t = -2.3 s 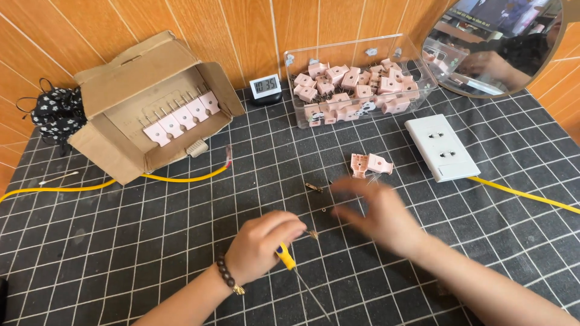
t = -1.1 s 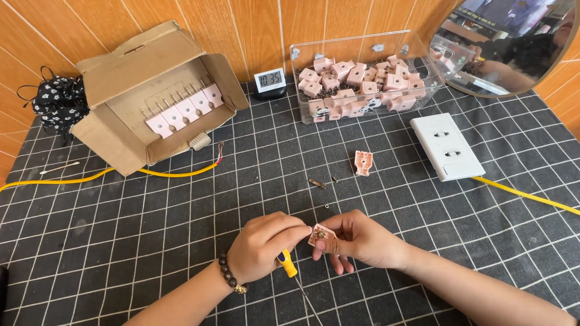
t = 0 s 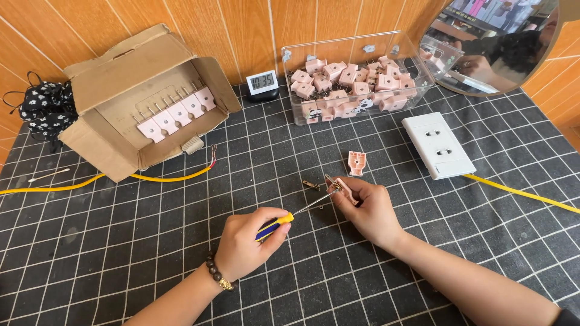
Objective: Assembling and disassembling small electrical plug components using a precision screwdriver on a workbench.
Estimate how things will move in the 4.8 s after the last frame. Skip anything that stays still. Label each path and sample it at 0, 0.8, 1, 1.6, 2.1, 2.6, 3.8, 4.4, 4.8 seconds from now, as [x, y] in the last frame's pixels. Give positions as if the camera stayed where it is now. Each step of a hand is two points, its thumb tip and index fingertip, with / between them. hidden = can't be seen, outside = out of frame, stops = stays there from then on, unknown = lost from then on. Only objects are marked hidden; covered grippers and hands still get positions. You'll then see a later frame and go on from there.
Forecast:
yellow and blue screwdriver: [289, 217] [284, 212] [283, 209] [284, 199] [272, 186] [280, 200] [272, 197] [258, 204] [263, 208]
pink plug base shell: [343, 189] [338, 193] [338, 193] [340, 186] [332, 174] [335, 182] [334, 181] [319, 196] [322, 193]
metal plug prong: [332, 183] [326, 185] [326, 185] [328, 177] [322, 164] [325, 172] [332, 170] [318, 184] [321, 182]
metal plug prong: [311, 186] [311, 186] [311, 186] [311, 186] [311, 186] [311, 186] [311, 186] [288, 203] [287, 202]
left hand: [289, 227]/[286, 215] [283, 219]/[282, 211] [282, 218]/[283, 206] [279, 202]/[282, 199] [266, 183]/[268, 177] [262, 198]/[275, 195] [279, 206]/[278, 196] [276, 201]/[282, 192] [278, 205]/[283, 198]
right hand: [334, 193]/[328, 189] [331, 199]/[327, 188] [331, 198]/[327, 182] [331, 192]/[331, 183] [327, 179]/[328, 169] [331, 185]/[326, 175] [331, 174]/[319, 184] [313, 195]/[294, 197] [317, 194]/[305, 202]

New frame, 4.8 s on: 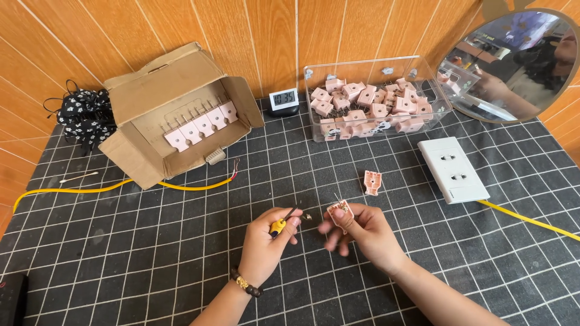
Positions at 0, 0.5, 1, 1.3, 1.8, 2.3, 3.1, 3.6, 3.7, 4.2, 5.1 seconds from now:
yellow and blue screwdriver: [282, 222] [281, 238] [289, 244] [291, 247] [290, 246] [293, 246] [288, 210] [300, 219] stops
pink plug base shell: [341, 213] [329, 224] [324, 232] [323, 233] [324, 233] [322, 233] [351, 191] [349, 199] stops
metal plug prong: [340, 201] [323, 213] [316, 222] [314, 221] [315, 221] [313, 222] [351, 181] [350, 189] [350, 190] [348, 190] [349, 185]
metal plug prong: [304, 216] [310, 223] [315, 229] [314, 230] [314, 230] [314, 230] [342, 184] [341, 191] [342, 191] [340, 192] [341, 188]
left hand: [297, 220]/[301, 214] [297, 223]/[308, 220] [302, 227]/[312, 224] [303, 228]/[314, 226] [302, 228]/[313, 227] [302, 228]/[313, 228] [293, 220]/[289, 209] [296, 226]/[296, 218] [295, 224]/[296, 219] [293, 224]/[296, 224] [292, 221]/[298, 224]
right hand: [335, 212]/[323, 219] [327, 218]/[318, 235] [319, 231]/[317, 246] [321, 226]/[326, 247] [324, 223]/[322, 244] [319, 231]/[325, 247] [347, 194]/[342, 201] [344, 201]/[341, 198] [345, 200]/[343, 198] [343, 203]/[344, 202] [344, 201]/[339, 194]

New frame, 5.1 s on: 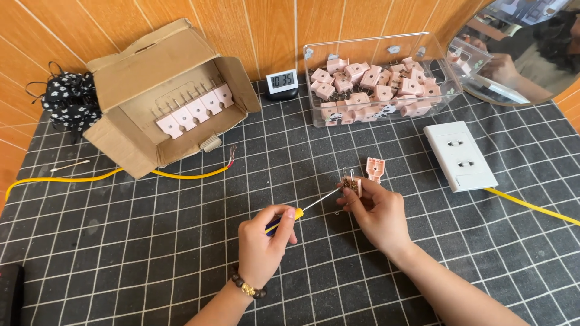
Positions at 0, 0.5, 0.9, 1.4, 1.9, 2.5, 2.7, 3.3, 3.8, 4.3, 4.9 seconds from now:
yellow and blue screwdriver: [299, 213] [297, 210] [299, 208] [297, 204] [296, 210] [297, 209] [298, 207] [283, 197] [294, 195] stops
pink plug base shell: [353, 187] [353, 185] [352, 186] [352, 186] [351, 193] [354, 186] [353, 184] [352, 179] [354, 182] [346, 194] [331, 215]
metal plug prong: [352, 175] [350, 175] [343, 174] [343, 174] [342, 182] [344, 174] [343, 172] [352, 169] [354, 172] [340, 182] [322, 207]
metal plug prong: [343, 177] [342, 178] [333, 196] [337, 199] [336, 202] [335, 200] [335, 199] [337, 201] [337, 201] [330, 209] [322, 219]
left hand: [292, 213]/[297, 216] [288, 211]/[295, 214] [297, 217]/[297, 204] [293, 214]/[295, 199] [288, 212]/[291, 206] [285, 212]/[295, 206] [291, 213]/[298, 205] [280, 202]/[285, 195] [296, 207]/[297, 198] [317, 224]/[324, 213] [315, 224]/[318, 220]
right hand: [347, 191]/[342, 184] [347, 191]/[342, 181] [346, 190]/[341, 181] [348, 191]/[343, 179] [344, 200]/[342, 187] [351, 193]/[350, 176] [351, 191]/[347, 176] [347, 182]/[338, 183] [349, 181]/[338, 188] [343, 192]/[328, 195] [320, 226]/[322, 234]

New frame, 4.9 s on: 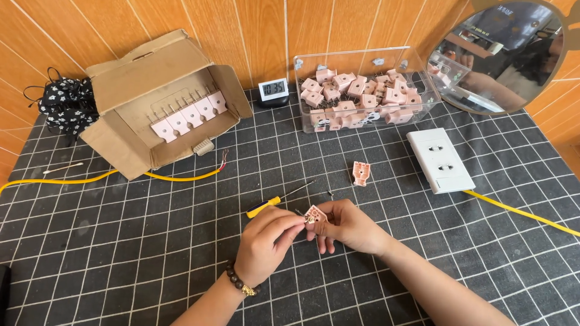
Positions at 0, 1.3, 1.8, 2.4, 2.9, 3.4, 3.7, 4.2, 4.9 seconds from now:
pink plug base shell: [316, 216] [326, 199] [354, 174] [321, 221] [327, 207] [314, 206] [312, 216] [310, 216] [303, 230]
pink plug cover shell: [361, 173] [361, 173] [356, 167] [301, 222] [298, 222] [300, 218] [304, 221] [303, 221] [299, 232]
metal plug prong: [308, 208] [316, 193] [344, 168] [321, 202] [328, 188] [317, 191] [309, 194] hidden hidden
metal plug prong: [308, 220] [313, 197] [341, 170] [312, 206] [320, 189] [308, 190] [302, 196] hidden hidden
left hand: [300, 224]/[303, 220] [294, 217]/[298, 205] [299, 222]/[306, 218] [311, 236]/[297, 204] [311, 239]/[287, 194] [310, 235]/[294, 202] [314, 234]/[302, 206] [315, 234]/[303, 210] [292, 217]/[294, 204]
right hand: [306, 227]/[308, 235] [321, 206]/[331, 202] [345, 179]/[346, 173] [321, 214]/[314, 226] [325, 197]/[314, 200] [326, 197]/[307, 201] [320, 204]/[299, 210] [305, 227]/[293, 210] [298, 242]/[297, 224]

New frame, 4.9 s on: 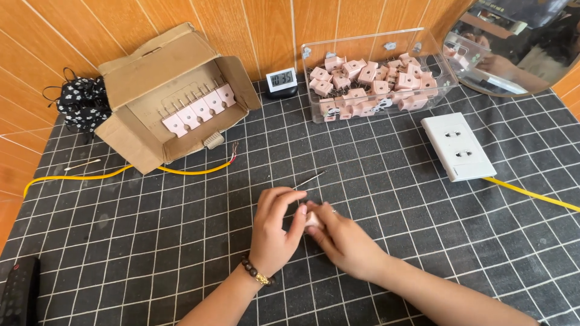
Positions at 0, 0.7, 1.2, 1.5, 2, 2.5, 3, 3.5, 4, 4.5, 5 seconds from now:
pink plug base shell: [314, 219] [339, 187] [317, 204] [317, 202] [315, 204] [303, 199] [306, 201] [308, 202] [321, 213] [311, 205] [343, 172]
pink plug cover shell: [310, 221] [335, 188] [313, 205] [312, 203] [309, 205] [299, 201] [302, 204] [303, 204] [315, 215] [310, 199] [345, 167]
metal plug prong: hidden hidden [317, 189] [317, 186] [312, 184] [307, 183] [302, 182] [303, 184] [317, 193] [317, 190] [349, 154]
metal plug prong: hidden hidden [307, 189] [307, 187] [302, 186] [297, 185] [293, 185] [294, 187] [308, 195] [305, 192] [339, 153]
left hand: [302, 205]/[304, 193] [310, 221]/[312, 215] [311, 212]/[312, 207] [310, 211]/[298, 180] [311, 211]/[300, 179] [297, 203]/[286, 176] [300, 204]/[292, 179] [303, 205]/[296, 180] [314, 216]/[313, 197] [311, 212]/[307, 193] [275, 208]/[282, 182]
right hand: [310, 231]/[307, 214] [337, 186]/[332, 181] [311, 221]/[306, 205] [314, 220]/[308, 195] [314, 222]/[309, 193] [329, 215]/[324, 210] [325, 219]/[321, 215] [323, 217]/[320, 212] [323, 205]/[317, 211] [314, 223]/[307, 206] [340, 180]/[340, 174]

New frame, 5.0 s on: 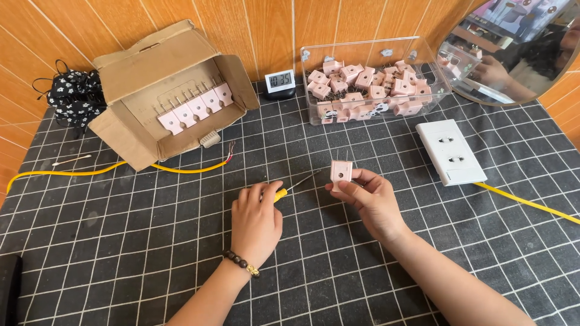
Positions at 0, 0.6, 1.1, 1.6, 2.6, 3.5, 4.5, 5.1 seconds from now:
yellow and blue screwdriver: [285, 191] [302, 200] [302, 204] [300, 200] [294, 200] stops
metal plug prong: [347, 157] [355, 152] [354, 151] [345, 157] [336, 159] stops
left hand: [271, 209]/[279, 183] [297, 215]/[295, 196] [296, 212]/[298, 203] [290, 208]/[291, 186] [278, 197]/[288, 191] [286, 201]/[289, 192] [286, 200]/[291, 196] [278, 199]/[286, 190]
right hand: [338, 182]/[337, 177] [346, 179]/[344, 171] [345, 180]/[346, 173] [346, 183]/[353, 175] [342, 186]/[347, 176] stops

